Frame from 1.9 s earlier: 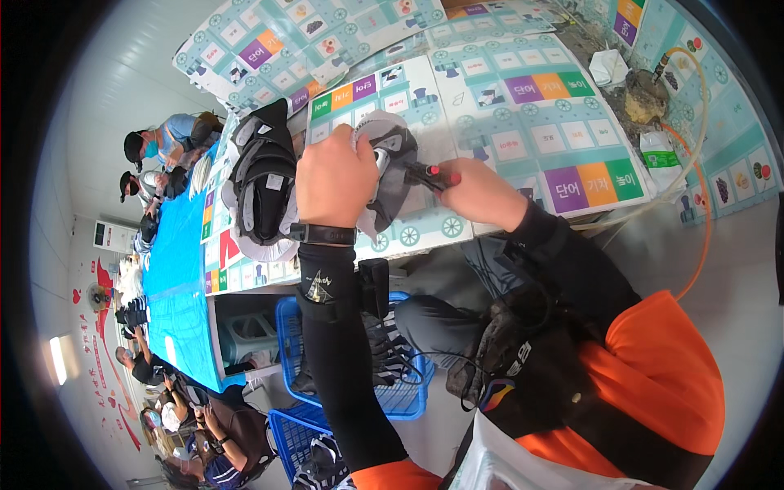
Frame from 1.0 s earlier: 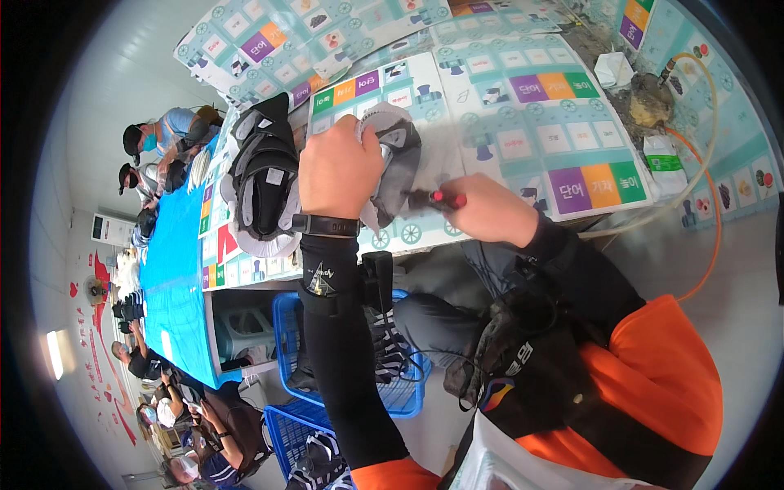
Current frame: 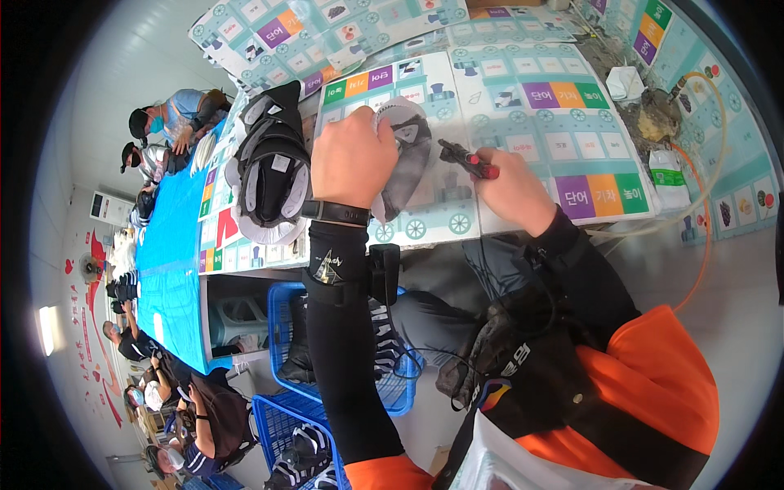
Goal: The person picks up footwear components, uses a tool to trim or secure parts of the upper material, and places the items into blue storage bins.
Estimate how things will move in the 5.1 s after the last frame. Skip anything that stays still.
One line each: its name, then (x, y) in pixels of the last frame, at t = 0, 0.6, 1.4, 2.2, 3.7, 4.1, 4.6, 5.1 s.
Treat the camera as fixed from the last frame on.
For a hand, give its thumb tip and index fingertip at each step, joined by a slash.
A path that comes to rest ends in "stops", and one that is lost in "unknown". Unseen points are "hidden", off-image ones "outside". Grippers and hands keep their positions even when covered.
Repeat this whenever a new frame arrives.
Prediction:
black and gray cap: (398, 157) (373, 164) (167, 260) stops
black and gray cap: (270, 184) (270, 184) (273, 179) (291, 222) (421, 348) (372, 308) (390, 136) (427, 136)
black and red steam gun with hose: (473, 163) (512, 156) (568, 126) (568, 126) (568, 126) (568, 126) (563, 119) (514, 139)
left hand: (385, 123)/(369, 132) (296, 163)/(291, 182) (270, 191)/(251, 176) (252, 241)/(249, 234) (376, 343)/(386, 342) (368, 382)/(347, 367) (360, 150)/(345, 128) (410, 116)/(390, 116)
right hand: (482, 175)/(479, 174) (514, 175)/(508, 156) (503, 163)/(496, 142) (314, 185)/(316, 152) (406, 338)/(383, 322) (412, 241)/(388, 221) (560, 135)/(569, 117) (519, 159)/(516, 158)

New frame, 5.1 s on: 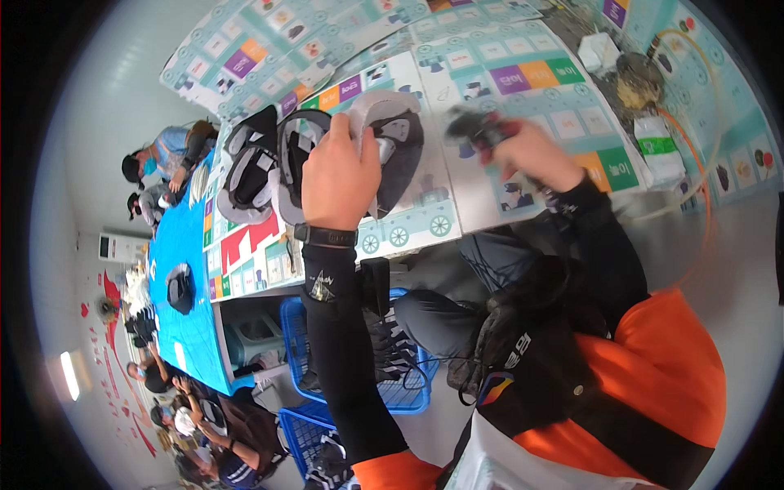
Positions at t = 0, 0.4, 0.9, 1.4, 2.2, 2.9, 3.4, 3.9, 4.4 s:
black and gray cap: (385, 151) (383, 154) (384, 159) (382, 166) (385, 164) (385, 160) (357, 172) (133, 300) (158, 273)
black and red steam gun with hose: (485, 132) (448, 179) (439, 182) (430, 184) (451, 168) (455, 167) (440, 203) (564, 85) (542, 115)
left hand: (369, 132)/(351, 134) (377, 146)/(357, 140) (371, 159)/(351, 154) (363, 169)/(343, 160) (364, 164)/(345, 158) (364, 162)/(346, 158) (315, 185)/(312, 195) (176, 377)/(164, 384) outside
right hand: (492, 153)/(490, 152) (461, 193)/(463, 195) (457, 190)/(455, 192) (451, 191)/(451, 193) (459, 184)/(456, 176) (470, 177)/(467, 170) (460, 220)/(452, 207) (577, 102)/(573, 82) (544, 121)/(534, 100)

